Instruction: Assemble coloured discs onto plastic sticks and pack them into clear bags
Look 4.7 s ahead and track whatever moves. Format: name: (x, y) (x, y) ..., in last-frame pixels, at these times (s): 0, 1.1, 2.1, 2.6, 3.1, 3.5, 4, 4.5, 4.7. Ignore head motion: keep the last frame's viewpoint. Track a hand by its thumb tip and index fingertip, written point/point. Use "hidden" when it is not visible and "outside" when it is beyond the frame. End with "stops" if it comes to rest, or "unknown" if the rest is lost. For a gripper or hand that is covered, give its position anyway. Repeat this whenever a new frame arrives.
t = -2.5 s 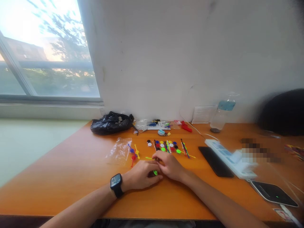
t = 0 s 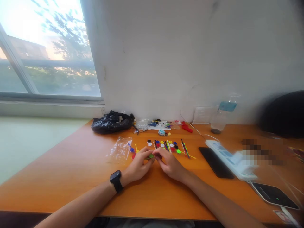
lime green plastic stick: (153, 155) (154, 155) (158, 161) (155, 150) (155, 151) (154, 150) (154, 157) (155, 155) (153, 153)
left hand: (154, 157)/(156, 159) (153, 158)/(156, 157) (157, 157)/(157, 157) (155, 152)/(153, 154) (155, 153)/(154, 153) (155, 154)/(153, 152) (153, 153)/(153, 152) stops
right hand: (157, 157)/(153, 157) (156, 157)/(154, 155) (159, 153)/(155, 150) (163, 145)/(162, 157) (156, 153)/(153, 152) (160, 153)/(155, 143) (158, 155)/(150, 149) (161, 151)/(156, 147) (165, 144)/(168, 158)

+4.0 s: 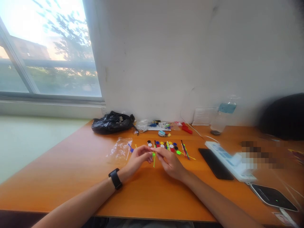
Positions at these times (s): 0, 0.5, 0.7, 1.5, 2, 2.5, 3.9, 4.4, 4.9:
left hand: (154, 153)/(153, 153) (154, 153)/(152, 153) (154, 152)/(152, 153) (154, 155)/(152, 154) (157, 159)/(153, 158) (150, 162)/(154, 155) (145, 156)/(152, 149) (149, 158)/(155, 149) (148, 160)/(155, 151)
right hand: (158, 155)/(150, 149) (161, 152)/(156, 148) (165, 145)/(168, 159) (159, 152)/(158, 158) (156, 157)/(156, 159) (156, 162)/(158, 164) (156, 165)/(157, 165) (155, 164)/(155, 164) (155, 161)/(158, 163)

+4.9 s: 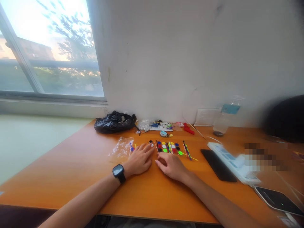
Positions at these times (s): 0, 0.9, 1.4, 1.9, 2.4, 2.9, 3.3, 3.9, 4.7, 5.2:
white plastic stick: (156, 147) (156, 149) (156, 149) (155, 156) (155, 158) (155, 160) (155, 160) (157, 150) (164, 143) (160, 147)
right hand: (157, 161)/(160, 163) (158, 159)/(162, 164) (158, 160)/(162, 163) (157, 162)/(160, 165) (158, 163)/(156, 163) (158, 163)/(159, 166) (159, 162)/(157, 164) (163, 155)/(157, 154) (164, 146)/(163, 151) (162, 148)/(162, 156)

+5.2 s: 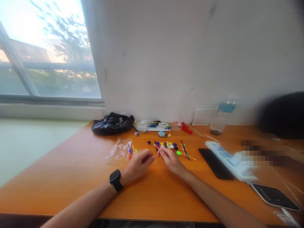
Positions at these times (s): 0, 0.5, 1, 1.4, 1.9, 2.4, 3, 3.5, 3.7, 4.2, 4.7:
white plastic stick: (158, 148) (160, 146) (161, 144) (156, 147) (153, 151) (151, 155) (151, 158) (154, 157) (155, 157) (155, 159) (155, 160)
left hand: (153, 156)/(152, 161) (155, 160)/(153, 159) (154, 160)/(154, 158) (153, 159)/(155, 157) (157, 159)/(157, 157) (156, 157)/(155, 157) (154, 158)/(154, 160) (153, 158)/(154, 160) (153, 159)/(154, 161) (154, 160)/(153, 163) (153, 161)/(153, 164)
right hand: (160, 149)/(160, 157) (161, 148)/(161, 154) (161, 147)/(161, 152) (158, 150)/(160, 158) (159, 151)/(162, 160) (156, 155)/(157, 160) (157, 156)/(157, 160) (157, 156)/(157, 161) (157, 157)/(157, 162) (158, 159)/(159, 164) (157, 160)/(159, 165)

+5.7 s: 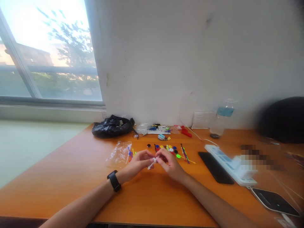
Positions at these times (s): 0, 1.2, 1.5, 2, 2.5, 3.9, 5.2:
white plastic stick: (152, 164) (154, 160) (154, 160) (153, 156) (154, 157) (152, 153) (150, 162)
left hand: (156, 159)/(155, 160) (154, 155)/(150, 159) (155, 156)/(150, 159) (155, 154)/(150, 159) (154, 157)/(152, 157) (152, 155)/(152, 155) (147, 164)/(151, 166)
right hand: (157, 157)/(156, 159) (158, 153)/(161, 166) (158, 154)/(160, 165) (157, 155)/(153, 155) (154, 158)/(154, 161) (154, 165)/(152, 162) (158, 162)/(158, 164)

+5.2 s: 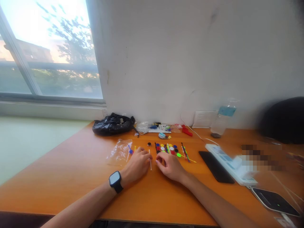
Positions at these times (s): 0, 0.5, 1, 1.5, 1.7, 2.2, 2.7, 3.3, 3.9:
left hand: (148, 162)/(152, 164) (148, 159)/(148, 161) (146, 157)/(146, 159) (148, 158)/(147, 158) (149, 159)/(150, 157) (150, 161)/(150, 161) stops
right hand: (158, 161)/(158, 162) (156, 165)/(155, 165) (156, 166)/(155, 164) (156, 167)/(154, 163) (157, 167)/(154, 163) (156, 167)/(155, 164) (155, 167)/(154, 163) (155, 167)/(153, 160) (155, 163)/(153, 157)

